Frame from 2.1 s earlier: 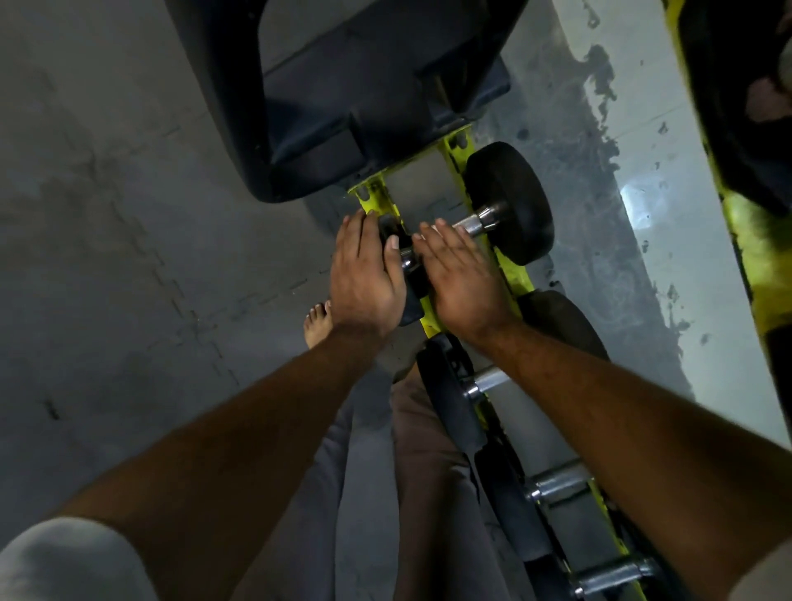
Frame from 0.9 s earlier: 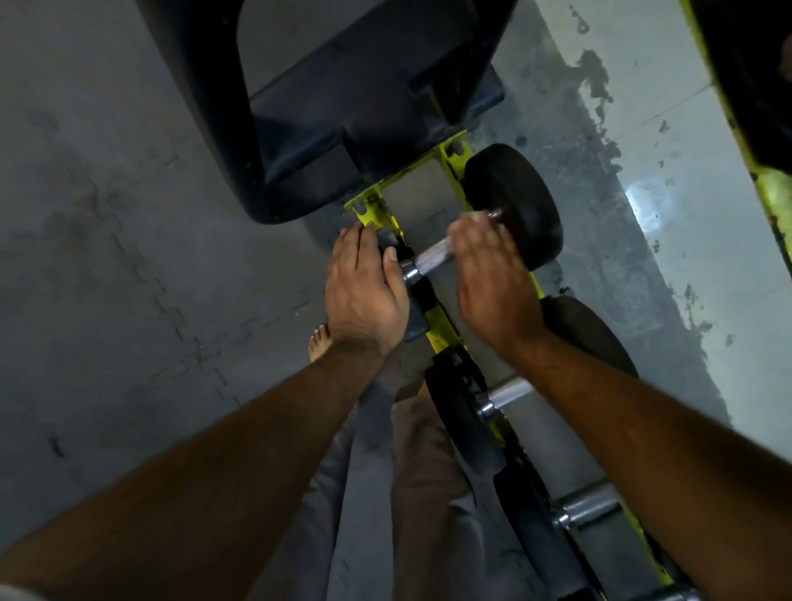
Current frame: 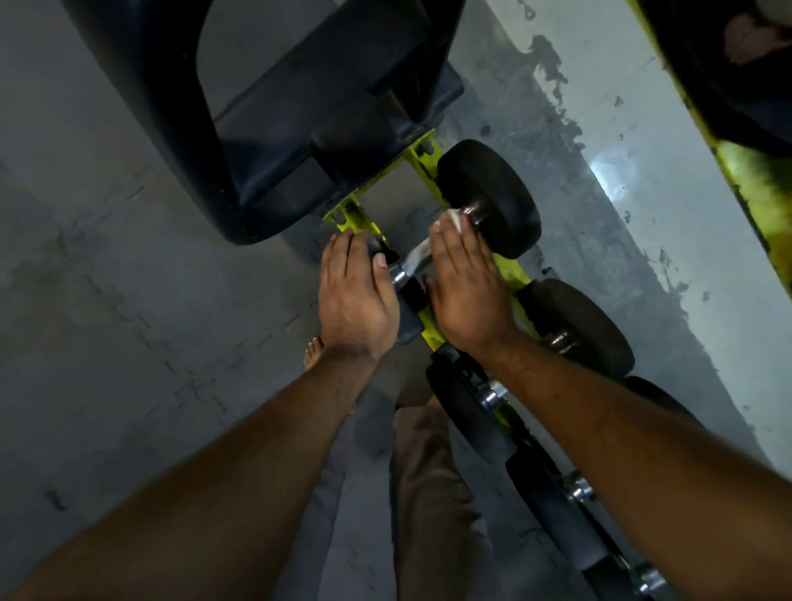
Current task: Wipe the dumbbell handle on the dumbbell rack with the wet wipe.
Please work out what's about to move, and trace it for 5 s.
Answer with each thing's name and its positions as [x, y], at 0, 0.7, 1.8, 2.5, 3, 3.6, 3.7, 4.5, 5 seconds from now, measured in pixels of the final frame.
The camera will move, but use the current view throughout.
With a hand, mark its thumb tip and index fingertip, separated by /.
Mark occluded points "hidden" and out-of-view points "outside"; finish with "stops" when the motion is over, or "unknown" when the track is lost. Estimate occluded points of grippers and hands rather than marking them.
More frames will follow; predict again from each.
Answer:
white wet wipe: [452, 219] [413, 252] [442, 237] [446, 227] [434, 248] [464, 245] [459, 250] [440, 255] [416, 245]
left hand: [373, 257]/[359, 237] [373, 254]/[362, 238] [374, 260]/[372, 245] [377, 262]/[376, 250] [383, 261]/[357, 236] [388, 264]/[365, 239] [386, 265]/[365, 240] [387, 267]/[368, 245] [389, 269]/[369, 247]
right hand: [437, 274]/[440, 225] [430, 302]/[403, 260] [442, 296]/[443, 239] [453, 278]/[438, 230] [456, 254]/[434, 237] [464, 234]/[458, 217] [445, 234]/[443, 229] [454, 229]/[430, 238] [437, 225]/[415, 243]

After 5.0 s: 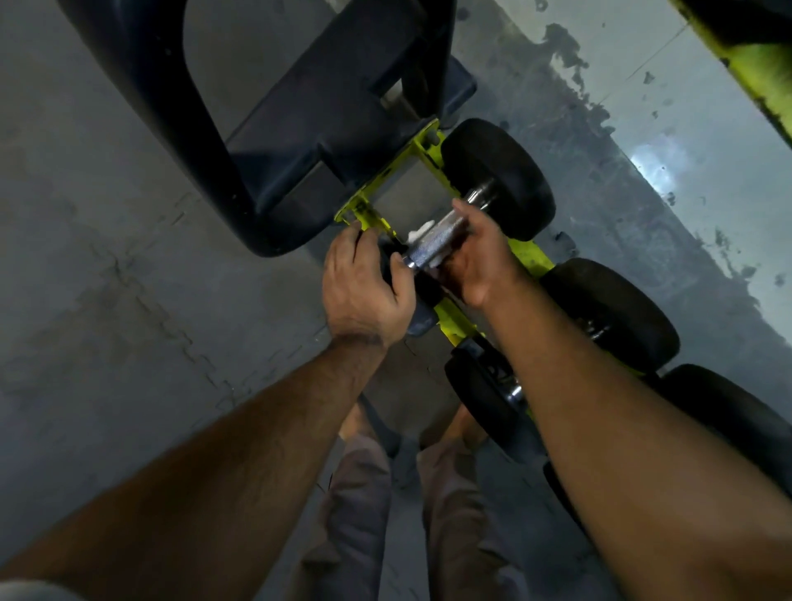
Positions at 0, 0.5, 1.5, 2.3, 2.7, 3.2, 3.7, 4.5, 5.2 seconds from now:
white wet wipe: [423, 233] [427, 228] [450, 240] [440, 244] [447, 256] [455, 271] [518, 334] [531, 349] [542, 361]
left hand: [393, 255]/[374, 237] [393, 256]/[375, 235] [393, 254]/[373, 234] [390, 249]/[369, 235] [390, 250]/[373, 237] [405, 282]/[385, 253] [466, 372]/[458, 353] [490, 378]/[474, 360] [495, 393]/[470, 366]
right hand: [443, 209]/[422, 231] [439, 209]/[433, 223] [444, 232]/[440, 226] [434, 235]/[428, 237] [409, 263]/[405, 270] [453, 282]/[450, 267] [522, 336]/[509, 307] [550, 386]/[526, 365] [561, 370]/[552, 337]

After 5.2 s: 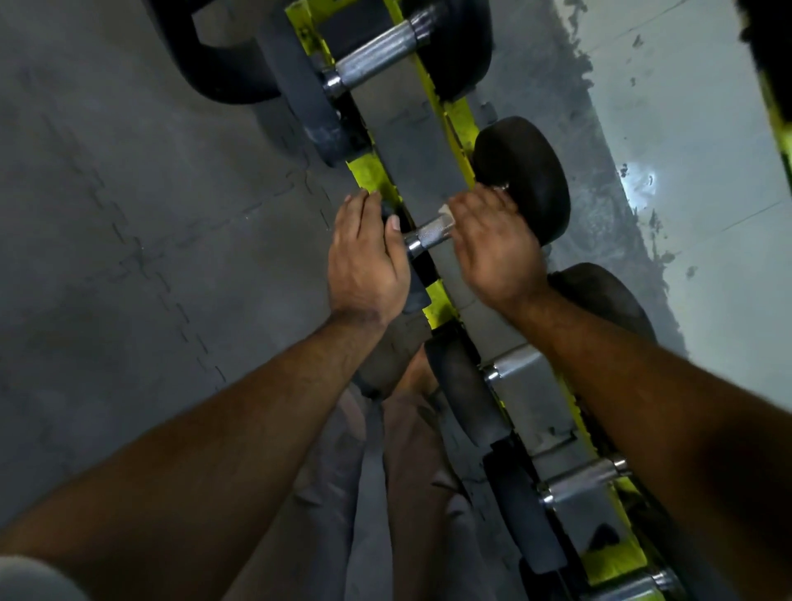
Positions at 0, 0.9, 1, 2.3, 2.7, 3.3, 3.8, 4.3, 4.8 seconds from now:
white wet wipe: [445, 217] [455, 206] [453, 207] [441, 221] [443, 218] [446, 215] [446, 225] [479, 204] [468, 204]
left hand: [385, 218]/[372, 198] [391, 219]/[382, 200] [391, 219]/[382, 200] [392, 216]/[385, 200] stops
right hand: [460, 225]/[462, 197] [455, 244]/[448, 211] [450, 240]/[442, 214] [437, 262]/[422, 226] [462, 261]/[445, 216] [455, 259]/[438, 219] [449, 269]/[432, 228] [468, 249]/[462, 204] [454, 241]/[477, 198]

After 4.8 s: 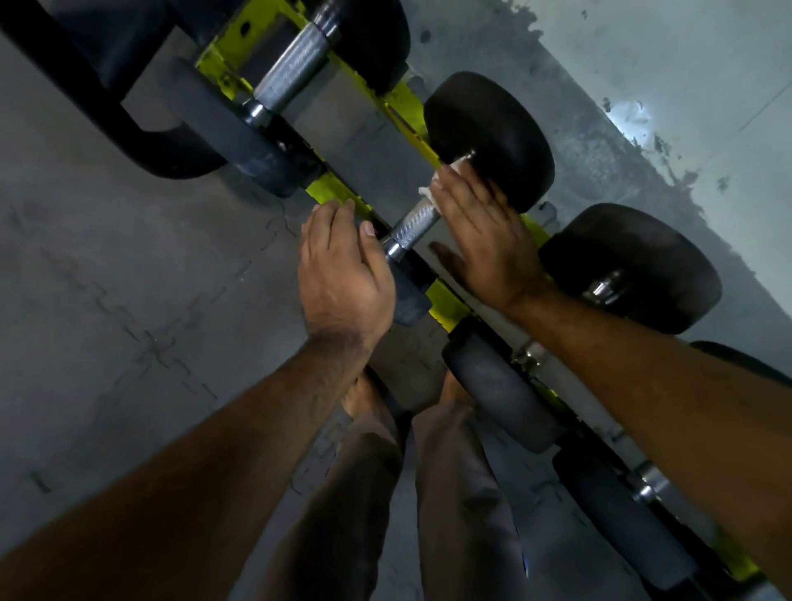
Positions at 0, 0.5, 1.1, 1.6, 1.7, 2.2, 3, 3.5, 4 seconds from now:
white wet wipe: [436, 186] [419, 200] [467, 221] [446, 211] [436, 218] [435, 214] [429, 183] [434, 173] [404, 213]
right hand: [434, 231]/[443, 176] [438, 215]/[412, 204] [469, 233]/[466, 201] [460, 170]/[427, 189] [441, 183]/[409, 205] [437, 192]/[418, 202] [442, 176]/[438, 177] [440, 172]/[447, 169] [407, 213]/[405, 221]

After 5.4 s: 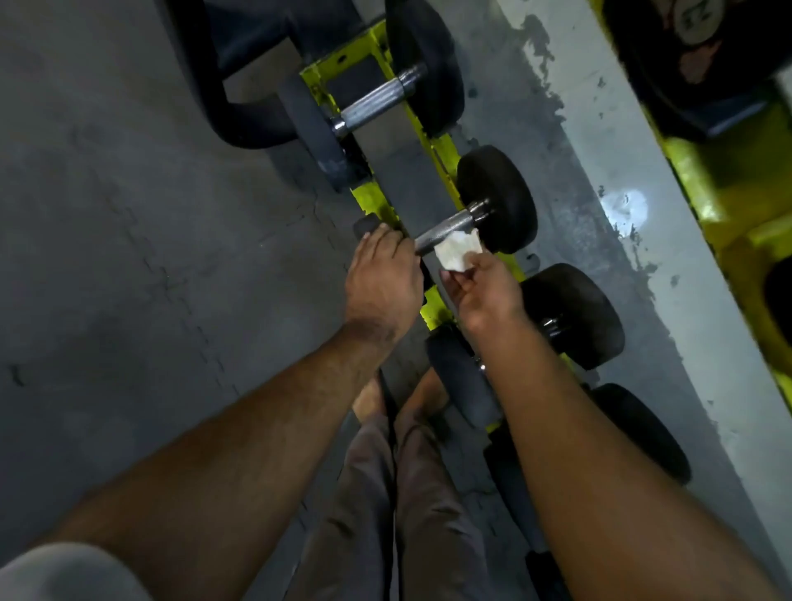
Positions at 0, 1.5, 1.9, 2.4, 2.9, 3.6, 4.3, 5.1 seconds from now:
white wet wipe: [457, 249] [504, 344] [507, 341] [532, 333] [519, 339] [529, 337] [493, 361] [548, 365]
left hand: [408, 259]/[403, 251] [464, 342]/[458, 335] [464, 341]/[457, 341] [463, 342]/[459, 336] [463, 342]/[459, 347] [469, 344]/[463, 338] [463, 339]/[457, 336] [471, 346]/[463, 345]
right hand: [464, 262]/[462, 245] [520, 358]/[512, 334] [496, 380]/[494, 349] [516, 369]/[515, 337] [524, 364]/[519, 336] [527, 373]/[527, 341] [506, 393]/[491, 368] [557, 369]/[550, 354]

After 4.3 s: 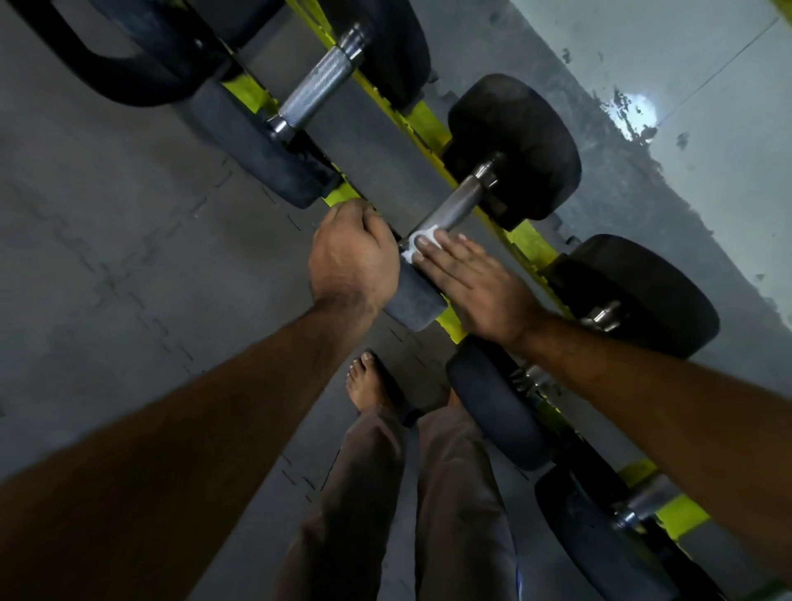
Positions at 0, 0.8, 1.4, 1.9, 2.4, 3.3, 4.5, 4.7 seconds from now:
white wet wipe: [423, 243] [491, 227] [472, 225] [460, 219] [433, 214] [436, 202] [449, 242] [498, 255]
left hand: [360, 210]/[362, 216] [363, 210]/[367, 221] [361, 213]/[368, 217] [363, 212]/[372, 221] [362, 214]/[373, 222] [360, 214]/[371, 223] [391, 246]/[359, 235] [418, 312]/[378, 284]
right hand: [452, 282]/[420, 250] [503, 227]/[493, 213] [478, 221]/[471, 216] [440, 185]/[432, 197] [453, 171]/[433, 201] [429, 180]/[431, 196] [448, 263]/[446, 247] [501, 251]/[502, 237]

